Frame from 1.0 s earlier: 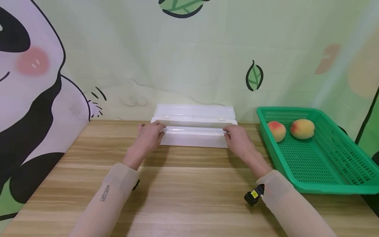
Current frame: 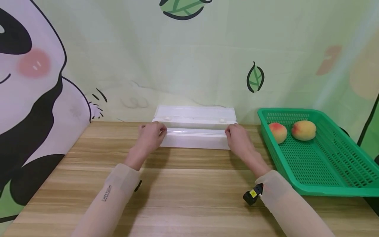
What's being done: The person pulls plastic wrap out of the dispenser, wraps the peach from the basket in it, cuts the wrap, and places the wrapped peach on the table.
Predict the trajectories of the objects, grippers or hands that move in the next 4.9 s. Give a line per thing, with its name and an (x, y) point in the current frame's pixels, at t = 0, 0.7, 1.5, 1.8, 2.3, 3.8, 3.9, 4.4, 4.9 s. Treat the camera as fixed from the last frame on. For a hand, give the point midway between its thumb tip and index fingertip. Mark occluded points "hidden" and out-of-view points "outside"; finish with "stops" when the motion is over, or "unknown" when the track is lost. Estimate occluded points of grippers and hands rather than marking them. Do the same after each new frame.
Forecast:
left hand: (166, 130) (165, 127) (167, 123) (166, 124) (163, 125) (162, 118) stops
right hand: (222, 131) (222, 129) (223, 125) (221, 128) (221, 127) (223, 122) (223, 121) stops

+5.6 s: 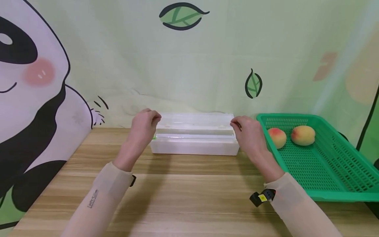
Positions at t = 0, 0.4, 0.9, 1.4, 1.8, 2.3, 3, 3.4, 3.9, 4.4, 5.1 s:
clear plastic wrap sheet: (195, 129) (195, 129) (196, 128) (195, 128) (196, 128) (195, 129) (196, 130) (196, 130) (196, 130) (197, 132) (198, 143)
left hand: (160, 119) (160, 117) (159, 117) (158, 118) (157, 119) (155, 121) (155, 123) (155, 124) (154, 124) (153, 128) (155, 147)
right hand: (226, 123) (227, 121) (228, 121) (229, 122) (230, 123) (230, 124) (232, 125) (234, 126) (235, 125) (236, 128) (236, 145)

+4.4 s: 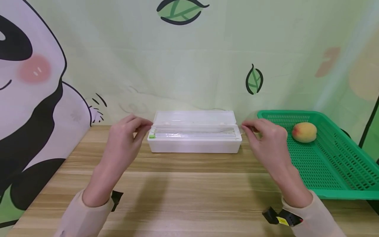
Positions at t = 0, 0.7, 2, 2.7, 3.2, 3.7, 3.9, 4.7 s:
clear plastic wrap sheet: (196, 130) (197, 141) (197, 163) stops
left hand: (152, 126) (154, 145) (158, 181) (160, 188) (161, 188) (158, 186) (157, 186) (153, 151)
right hand: (236, 125) (236, 143) (230, 184) (229, 188) (231, 189) (236, 194) (235, 194) (243, 161)

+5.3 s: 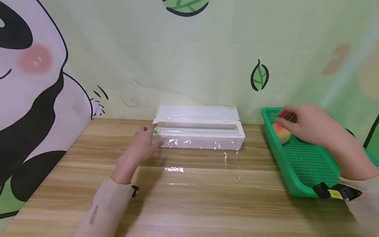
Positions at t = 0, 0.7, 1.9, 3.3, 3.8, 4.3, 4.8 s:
round peach with red blush: (282, 133) (281, 132) (283, 136) (285, 123) (276, 117) (250, 124) (229, 141)
right hand: (267, 122) (270, 127) (267, 129) (276, 121) (267, 115) (243, 123) (222, 139)

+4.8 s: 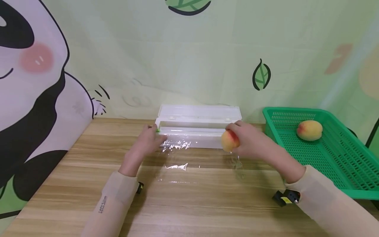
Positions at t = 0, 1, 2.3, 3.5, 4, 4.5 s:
round peach with red blush: (231, 140) (200, 160) stops
left hand: (162, 130) (161, 129) (171, 130) (178, 174) (176, 173) (174, 165)
right hand: (224, 138) (196, 156) (200, 158) (215, 174) stops

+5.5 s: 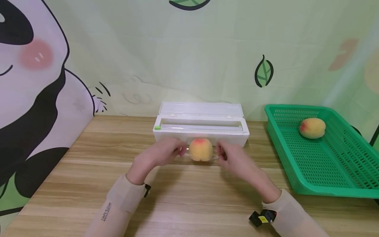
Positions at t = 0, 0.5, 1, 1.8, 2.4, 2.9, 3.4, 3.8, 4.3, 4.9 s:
clear plastic wrap sheet: (201, 147) (202, 144) (202, 141) (202, 137) (202, 134) (201, 134) (201, 133) (203, 131) (204, 130) (206, 131)
round peach with red blush: (201, 150) (201, 145) (201, 142) (201, 137) (201, 134) (200, 133) (201, 132) (203, 130) (203, 129) (203, 127)
left hand: (181, 150) (181, 145) (188, 142) (189, 134) (191, 130) (190, 128) (194, 123) (200, 130) stops
right hand: (215, 153) (214, 150) (214, 143) (209, 140) (211, 132) (200, 137) (201, 132) (202, 130) (206, 130) (228, 131)

